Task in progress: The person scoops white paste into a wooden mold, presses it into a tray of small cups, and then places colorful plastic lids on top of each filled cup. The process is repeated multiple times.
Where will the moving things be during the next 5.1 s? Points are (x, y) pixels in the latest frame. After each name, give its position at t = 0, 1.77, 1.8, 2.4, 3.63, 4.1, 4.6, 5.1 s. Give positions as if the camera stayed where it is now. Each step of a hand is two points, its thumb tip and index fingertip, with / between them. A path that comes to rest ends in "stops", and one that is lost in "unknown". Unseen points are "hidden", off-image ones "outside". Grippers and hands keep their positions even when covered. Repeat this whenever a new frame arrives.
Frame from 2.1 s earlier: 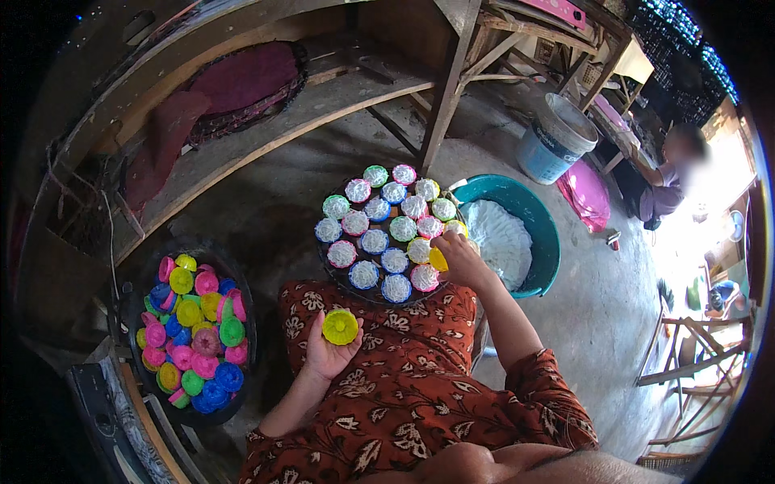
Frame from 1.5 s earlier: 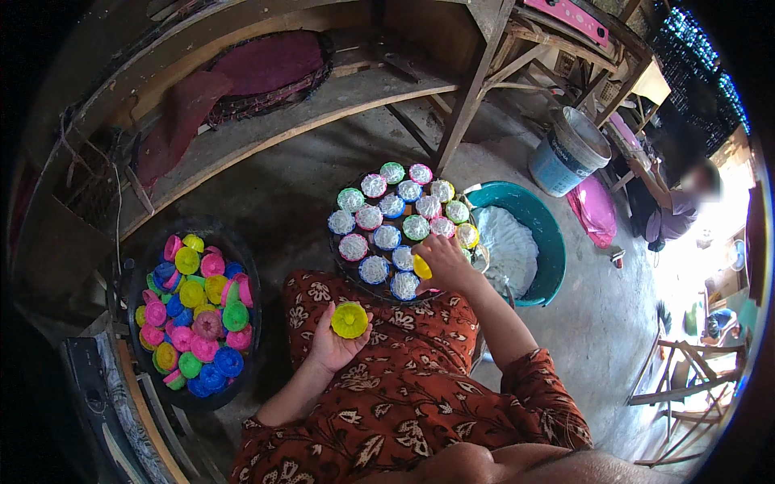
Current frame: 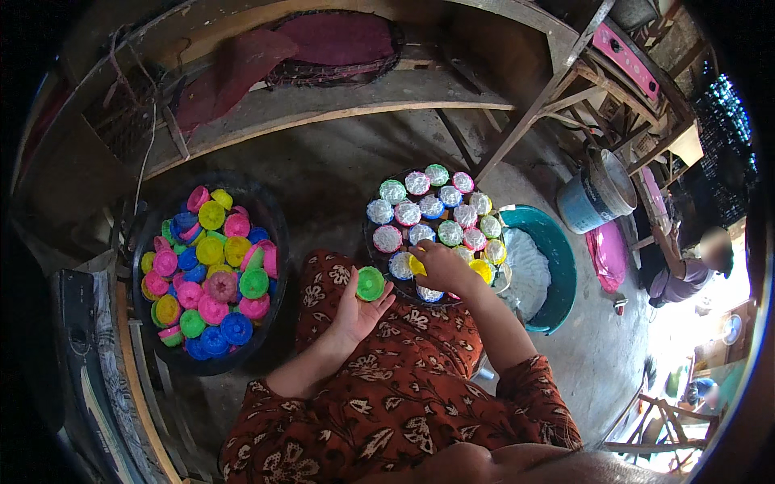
yellow plastic mold cup: (417, 264) (450, 274) stops
green plastic mold cup: (369, 284) (402, 230) (407, 232) (406, 241) stops
salmon-red plastic mold cup: hidden (371, 247) (369, 247) (366, 240) (400, 214) stops
left hand: (351, 269)/(375, 275) (353, 228)/(377, 232) (351, 229)/(375, 233) (348, 221)/(372, 226) (267, 270)/(251, 248) (279, 279)/(274, 243) (266, 282)/(265, 245) (259, 274)/(262, 239)
right hand: (421, 277)/(413, 249) (399, 229)/(401, 221) (399, 233)/(405, 225) (392, 229)/(404, 207) (412, 206)/(416, 197) (406, 224)/(409, 215) (316, 266)/(315, 255) (307, 287)/(307, 275)

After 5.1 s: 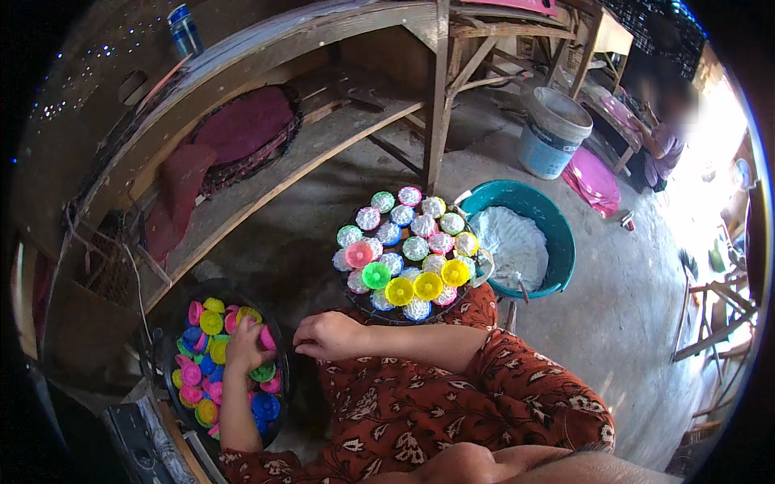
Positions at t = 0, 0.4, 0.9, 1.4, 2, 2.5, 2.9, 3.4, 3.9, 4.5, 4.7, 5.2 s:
pink plastic mold cup: (266, 339) (314, 299) (460, 241) (460, 236) (417, 235) (454, 242) stops
pink plastic mold cup: hidden hidden (304, 327) (361, 305) (422, 230) (452, 227) (457, 211) (456, 227) stops
green plastic mold cup: (271, 341) (279, 335) (294, 325) (349, 301) (382, 299) (372, 301) (369, 301) (371, 303) (396, 256) (433, 249) stops
left hand: (269, 355)/(259, 325) (321, 327)/(303, 289) (274, 326)/(289, 301) (327, 297)/(358, 284) (364, 288)/(391, 285) (351, 290)/(383, 283) (348, 290)/(380, 284) (348, 292)/(378, 287) (373, 244)/(396, 245) (251, 304)/(253, 293) (221, 328)/(220, 316) (233, 359)/(222, 352)
right hand: (301, 352)/(298, 342) (307, 293)/(297, 275) (463, 238)/(467, 236) (444, 252)/(447, 241) (429, 232)/(427, 225) (460, 223)/(462, 217) (464, 209)/(467, 207) (465, 223)/(470, 220) (414, 237)/(407, 225) (442, 241)/(441, 234) (439, 244)/(439, 232) (441, 261)/(426, 231)

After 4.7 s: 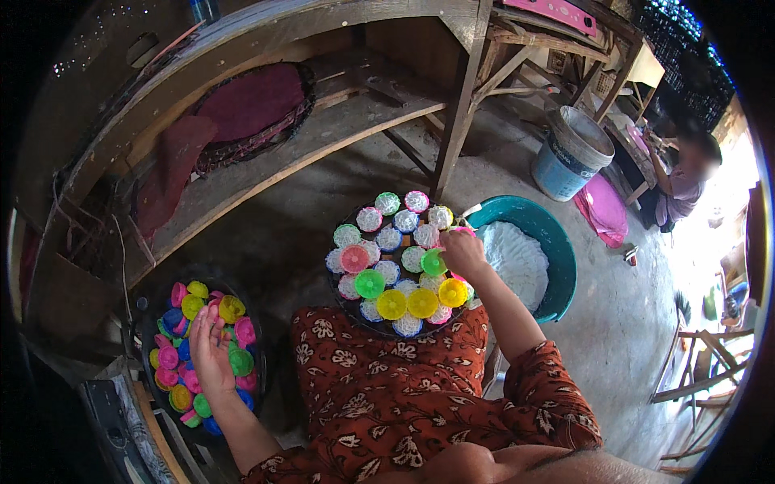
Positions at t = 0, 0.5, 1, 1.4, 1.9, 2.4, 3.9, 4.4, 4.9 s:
green plastic mold cup: (240, 362) (240, 362) (240, 362) (203, 349) (293, 371) (408, 268) stops
dusky red plastic mold cup: hidden hidden hidden hidden hidden (211, 367) (387, 251) stops
pink plastic mold cup: hidden hidden hidden hidden hidden hidden hidden (227, 385) (248, 361)
left hand: (201, 320)/(202, 307) (212, 348)/(202, 339) (250, 371)/(235, 350) (204, 353)/(194, 340) (296, 382)/(282, 360) (183, 366)/(199, 342) (218, 336)/(205, 319) (208, 354)/(199, 337) (242, 371)/(247, 345)
right hand: (440, 256)/(442, 244) (440, 275)/(430, 242) (432, 301)/(424, 272) (430, 308)/(423, 282) (308, 368)/(291, 350) (415, 253)/(411, 249) (401, 238)/(405, 234) (402, 238)/(405, 227) (386, 274)/(390, 265)

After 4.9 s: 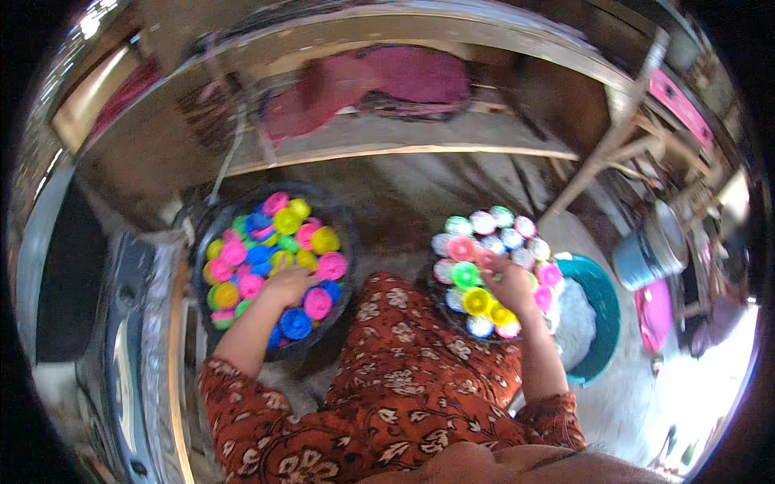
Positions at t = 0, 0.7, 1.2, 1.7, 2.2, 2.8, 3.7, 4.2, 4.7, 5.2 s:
pink plastic mold cup: (315, 295) (375, 275) (450, 315) (502, 438) (541, 277) (521, 260) hidden hidden hidden hidden
blue plastic mold cup: hidden (393, 256) (419, 276) hidden hidden (384, 262) (492, 230) (510, 243) (498, 262) (505, 251)
blue plastic mold cup: hidden hidden hidden hidden hidden hidden (497, 233) (487, 265) (482, 282) (490, 256)
left hand: (297, 302)/(315, 281) (365, 253)/(392, 259) (391, 250)/(422, 263) (394, 227)/(409, 229) (396, 243)/(402, 240) (352, 243)/(384, 250) (472, 212)/(491, 219) (481, 282)/(483, 243) (475, 304)/(481, 266) (491, 272)/(481, 232)
right hand: (483, 274)/(487, 268) (402, 291)/(405, 266) (480, 314)/(482, 309) (521, 429)/(521, 427) (560, 275)/(560, 268) (537, 253)/(537, 251) (493, 249)/(489, 214) (503, 260)/(504, 232) (498, 280)/(494, 254) (491, 257)/(490, 234)

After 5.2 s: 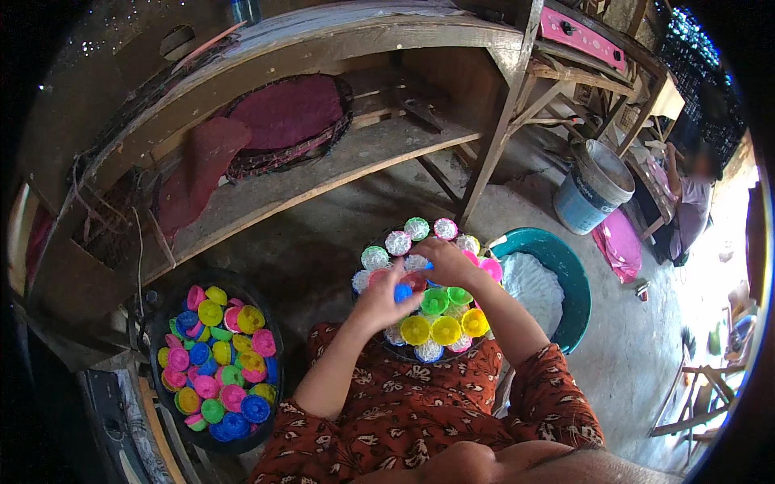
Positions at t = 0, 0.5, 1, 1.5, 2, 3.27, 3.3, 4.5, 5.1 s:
blue plastic mold cup: (402, 293) (391, 242) (386, 254) stops
pink plastic mold cup: hidden hidden hidden hidden hidden (244, 379) (243, 381) (412, 252) (413, 252)
yellow plastic mold cup: hidden hidden hidden hidden hidden hidden hidden (268, 338) (337, 316)
blue plastic mold cup: hidden hidden hidden hidden hidden (228, 359) (226, 361) (246, 335) (310, 312)
left hand: (419, 297)/(395, 258) (368, 264)/(354, 273) (373, 287)/(362, 292) (377, 284)/(360, 294) (264, 337)/(257, 326) (212, 353)/(229, 340) (208, 356)/(226, 341) (226, 330)/(247, 320) (286, 307)/(320, 294)
right hand: (417, 276)/(408, 253) (398, 239)/(402, 232) (395, 255)/(398, 246) (395, 249)/(405, 242) (406, 275)/(407, 265) (273, 382)/(241, 377) (272, 382)/(239, 376) (421, 248)/(422, 245) (346, 316)/(333, 294)

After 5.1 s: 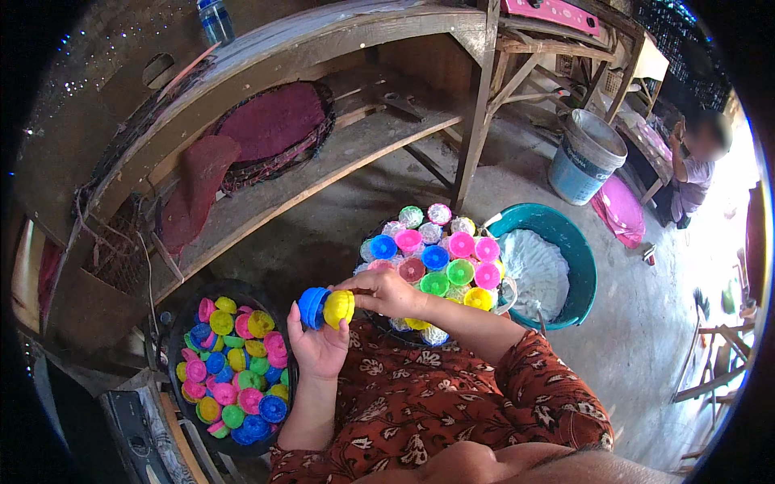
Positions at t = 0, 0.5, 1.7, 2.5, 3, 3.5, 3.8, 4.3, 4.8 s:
yellow plastic mold cup: (339, 309) (431, 224) (437, 234) stops
blue plastic mold cup: (314, 307) (320, 321) (367, 282) (477, 227) (474, 230) (473, 233) hidden hidden hidden
left hand: (290, 305)/(321, 289) (295, 318)/(329, 308) (341, 273)/(375, 271) (324, 286)/(358, 285) stops
right hand: (348, 307)/(333, 288) (442, 223)/(448, 220) (385, 276)/(380, 259) (489, 221)/(490, 222) (483, 226)/(478, 224) (477, 224)/(475, 220) (461, 237)/(458, 230) (458, 241)/(454, 239) (447, 229)/(443, 222)

